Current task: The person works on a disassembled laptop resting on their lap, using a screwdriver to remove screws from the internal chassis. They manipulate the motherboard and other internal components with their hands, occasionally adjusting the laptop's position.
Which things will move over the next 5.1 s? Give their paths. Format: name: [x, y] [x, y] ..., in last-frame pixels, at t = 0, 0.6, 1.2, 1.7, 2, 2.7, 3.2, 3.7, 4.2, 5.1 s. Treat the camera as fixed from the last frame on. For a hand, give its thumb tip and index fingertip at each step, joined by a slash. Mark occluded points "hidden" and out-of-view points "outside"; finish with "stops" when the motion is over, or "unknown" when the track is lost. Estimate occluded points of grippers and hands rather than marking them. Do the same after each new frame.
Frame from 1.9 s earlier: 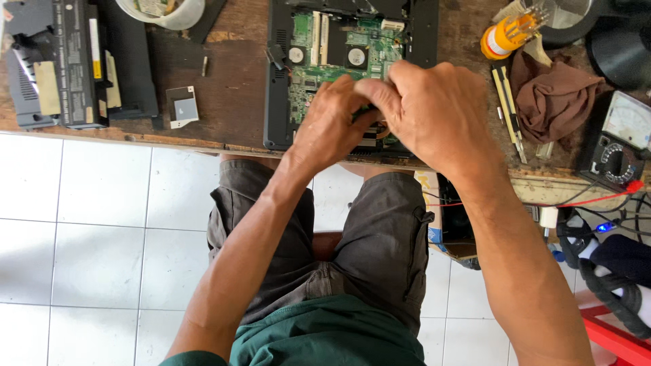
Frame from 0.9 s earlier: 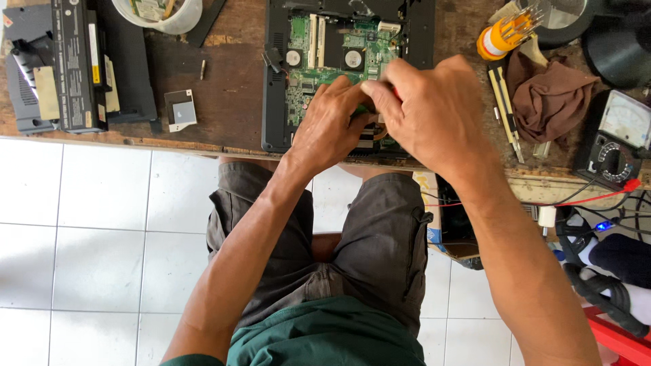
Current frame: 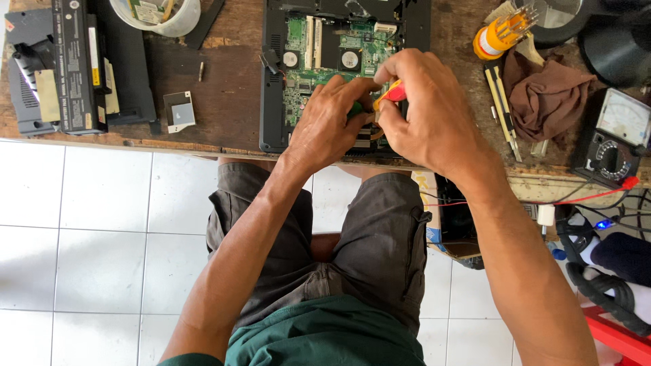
red and yellow screwdriver: [391, 96] [484, 102] stops
copper heatsink and fan assembly: [368, 133] [368, 133] [410, 115] [410, 116] [400, 113] [401, 113] [400, 113] [397, 113] [406, 113] [295, 13]
left hand: [361, 118]/[376, 89] [363, 113]/[375, 89] [361, 122]/[381, 107] [357, 115]/[383, 104] [351, 115]/[360, 111] [363, 118]/[356, 116] [362, 114]/[347, 119] [359, 111]/[350, 119] [359, 117]/[360, 116] [272, 17]/[272, 2]
right hand: [387, 101]/[383, 78] [483, 100]/[494, 88] [480, 99]/[491, 89] [482, 98]/[493, 88] [481, 99]/[493, 89] [482, 97]/[493, 89] [484, 98]/[495, 88] [484, 97]/[495, 87] [481, 99]/[492, 90] [481, 99]/[491, 95]

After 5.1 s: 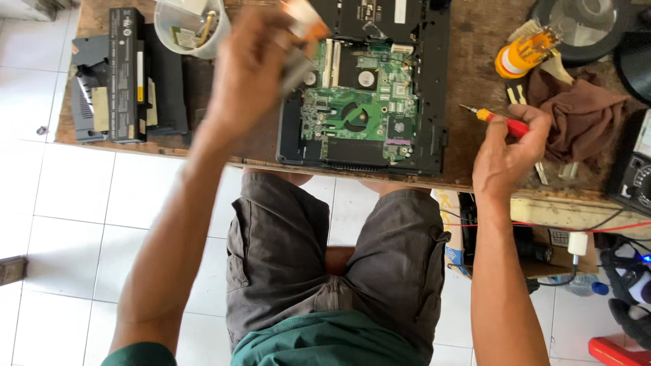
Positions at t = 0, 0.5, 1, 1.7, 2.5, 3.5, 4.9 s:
copper heatsink and fan assembly: [299, 43] [178, 8] outside hidden hidden hidden hidden
left hand: [291, 41]/[292, 28] outside/[115, 15] outside unknown
right hand: [502, 118]/[513, 114] [502, 118]/[512, 113] [504, 118]/[514, 111] [504, 116]/[515, 109] [502, 119]/[512, 113] [501, 119]/[508, 115] [493, 116]/[496, 113]

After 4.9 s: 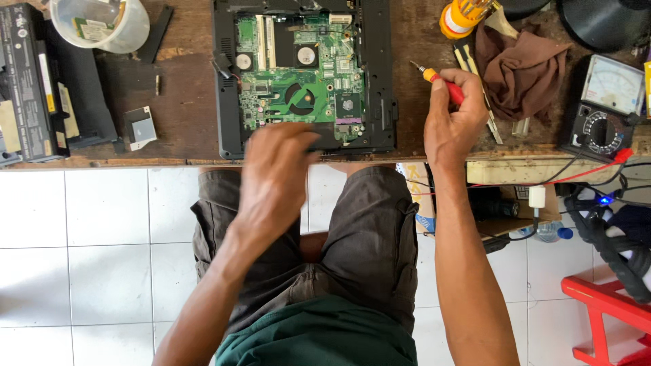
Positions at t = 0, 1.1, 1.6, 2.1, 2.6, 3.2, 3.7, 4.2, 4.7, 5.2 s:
black laptop with exposed motherboard: [303, 49] [303, 49] [311, 68] [315, 87] [319, 91] stops
red and yellow screwdriver: [445, 84] [420, 90] stops
left hand: [312, 151]/[313, 137] [255, 166]/[219, 128] [228, 129]/[222, 98] [230, 143]/[222, 117] [232, 148]/[229, 127] [236, 145]/[233, 130] stops
right hand: [439, 79]/[442, 75] [272, 151]/[278, 155] [288, 176]/[294, 180] [296, 199]/[301, 199] [243, 146]/[258, 140] [250, 145]/[257, 136] [236, 159]/[236, 153] [305, 191]/[304, 191] unknown

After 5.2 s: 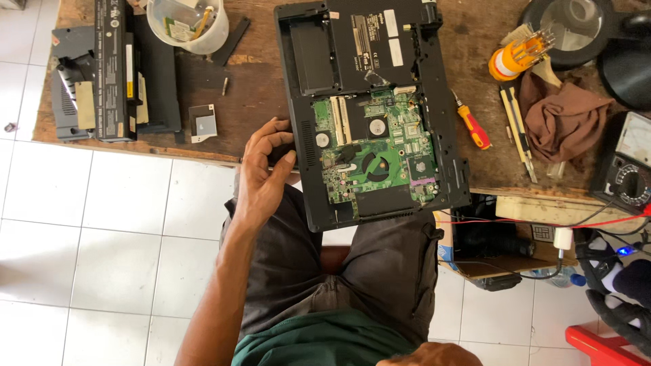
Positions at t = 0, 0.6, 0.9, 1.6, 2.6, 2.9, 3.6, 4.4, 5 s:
black laptop with exposed motherboard: [371, 115] [369, 115] [368, 114] [368, 115] [360, 122] [361, 122] [361, 125] [359, 123] [363, 115]
left hand: [295, 156]/[293, 140] [291, 153]/[291, 139] [291, 151]/[290, 140] [297, 151]/[290, 140] [280, 107]/[281, 103] [279, 111]/[280, 106] [275, 116]/[282, 106] [276, 127]/[288, 113] [281, 131]/[295, 95]

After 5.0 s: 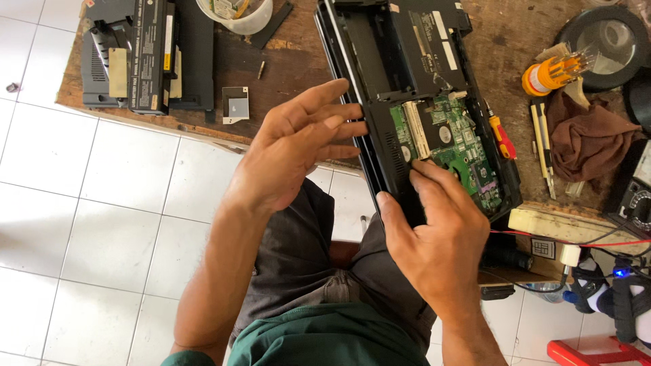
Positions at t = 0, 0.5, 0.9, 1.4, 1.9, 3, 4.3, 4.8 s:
black laptop with exposed motherboard: [419, 114] [414, 125] [412, 127] [413, 126] [414, 125] [389, 142] [398, 164] [399, 165]
left hand: [336, 121]/[347, 87] [349, 170]/[337, 130] [341, 171]/[350, 144] [341, 176]/[353, 140] [346, 172]/[355, 143] [340, 159]/[316, 142] [330, 183]/[316, 173] [333, 183]/[313, 171]
right hand: [385, 192]/[407, 173] [362, 198]/[385, 179] [360, 199]/[381, 178] [346, 198]/[374, 157] [348, 192]/[371, 153] [452, 184]/[459, 192] [417, 224]/[424, 232] [378, 200]/[384, 189]

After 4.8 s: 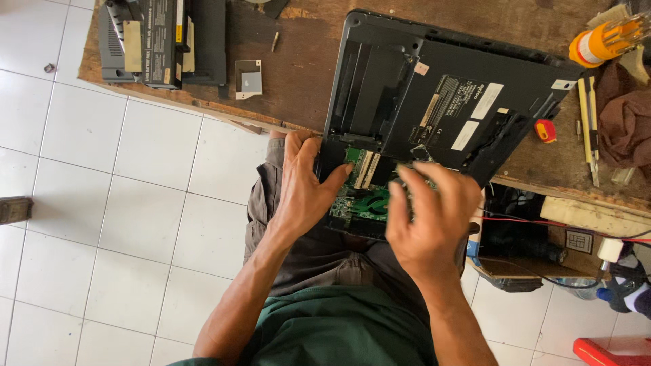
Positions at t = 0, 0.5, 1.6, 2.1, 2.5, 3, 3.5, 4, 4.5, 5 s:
black laptop with exposed motherboard: [421, 144] [421, 143] [422, 145] [423, 149] [418, 149] [417, 149] [410, 151] [406, 151] [406, 151] [416, 119]
left hand: [349, 161]/[329, 149] [350, 157]/[329, 153] [336, 165]/[332, 141] [339, 169]/[335, 148] [336, 162]/[335, 152] [339, 166]/[319, 174] [335, 170]/[321, 167] [342, 182]/[320, 165] [340, 179]/[323, 161] [346, 153]/[327, 140]
right hand: [396, 181]/[402, 169] [351, 144]/[354, 134] [360, 185]/[350, 160] [361, 192]/[349, 168] [374, 196]/[371, 172] [435, 185]/[482, 164] [429, 190]/[492, 172] [425, 187]/[485, 174] [425, 209]/[463, 193] [439, 188]/[487, 177]

